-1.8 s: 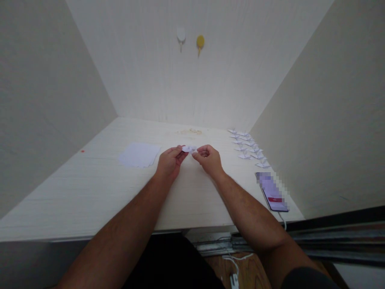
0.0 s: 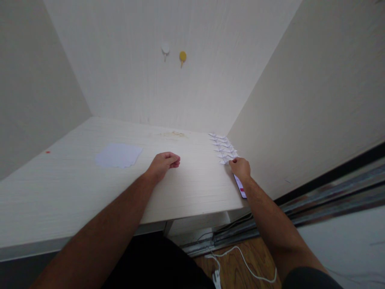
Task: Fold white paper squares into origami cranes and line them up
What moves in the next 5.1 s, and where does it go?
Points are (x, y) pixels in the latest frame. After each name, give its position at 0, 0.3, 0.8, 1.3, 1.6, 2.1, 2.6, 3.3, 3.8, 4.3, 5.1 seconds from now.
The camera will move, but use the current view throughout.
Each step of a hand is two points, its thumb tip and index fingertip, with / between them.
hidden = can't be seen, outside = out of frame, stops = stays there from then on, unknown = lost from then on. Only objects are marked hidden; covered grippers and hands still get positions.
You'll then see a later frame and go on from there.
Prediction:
left hand: (181, 157)/(178, 160) (181, 158)/(178, 160) (181, 158)/(178, 160) (181, 158)/(178, 160) (180, 158)/(178, 160) (181, 158)/(178, 160) (181, 158)/(178, 161) (180, 161)/(178, 163) (135, 152)/(129, 149) (133, 157)/(119, 155) unknown
right hand: (231, 161)/(231, 164) (232, 161)/(232, 163) (231, 162)/(233, 164) (231, 162)/(232, 164) (235, 159)/(235, 162) (230, 162)/(232, 165) (231, 162)/(232, 164) (176, 151)/(178, 156) stops

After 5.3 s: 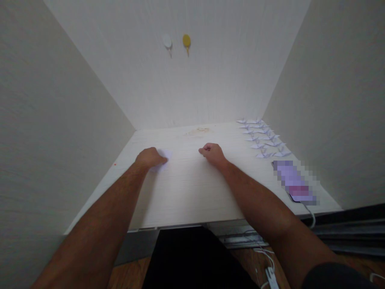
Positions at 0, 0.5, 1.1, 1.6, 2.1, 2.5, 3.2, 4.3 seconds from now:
white paper square: (161, 159) (161, 155) (190, 145) (194, 150) (195, 152) (195, 151) (197, 150) (200, 151)
left hand: (168, 161)/(158, 159) (160, 157)/(154, 154) (186, 140)/(185, 140) (185, 146)/(186, 147) (186, 148)/(185, 150) (186, 148)/(184, 150) (194, 152)/(191, 152) (194, 150)/(191, 151)
right hand: (200, 150)/(203, 154) (200, 150)/(203, 154) (203, 140)/(203, 147) (201, 145)/(207, 151) (200, 147)/(207, 150) (204, 143)/(208, 146) (198, 147)/(199, 145) (195, 152)/(199, 149)

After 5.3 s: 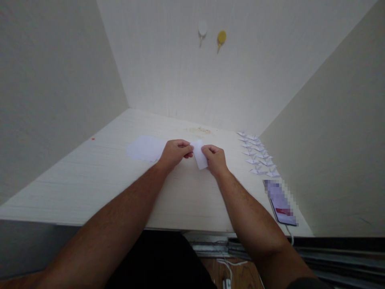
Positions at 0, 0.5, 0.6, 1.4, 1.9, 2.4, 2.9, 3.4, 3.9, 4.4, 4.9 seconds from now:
white paper square: (200, 154) (199, 154) (199, 154) (198, 156) (197, 159) (196, 160) (193, 155) (189, 151) (196, 157) (193, 165) (188, 155)
left hand: (195, 148)/(192, 149) (195, 147)/(193, 149) (195, 147)/(193, 149) (194, 149)/(191, 151) (192, 150)/(190, 153) (192, 152)/(191, 154) (187, 147)/(186, 149) (183, 144)/(182, 146) (189, 148)/(187, 150) (195, 153)/(194, 155) (183, 143)/(183, 143)
right hand: (202, 148)/(200, 150) (201, 148)/(200, 150) (201, 148)/(200, 150) (200, 149)/(199, 150) (199, 149)/(202, 154) (201, 149)/(201, 153) (195, 152)/(198, 158) (195, 153)/(198, 159) (199, 151)/(199, 156) (193, 156)/(197, 163) (199, 155)/(198, 161)

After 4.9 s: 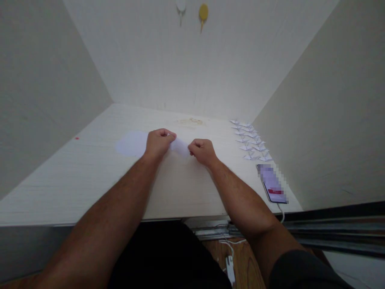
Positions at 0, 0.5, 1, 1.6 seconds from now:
left hand: (174, 135)/(173, 136) (182, 139)/(181, 139) (176, 140)/(176, 142) (177, 136)/(175, 137)
right hand: (191, 146)/(191, 152) (189, 148)/(190, 154) (191, 149)/(193, 156) (195, 139)/(194, 145)

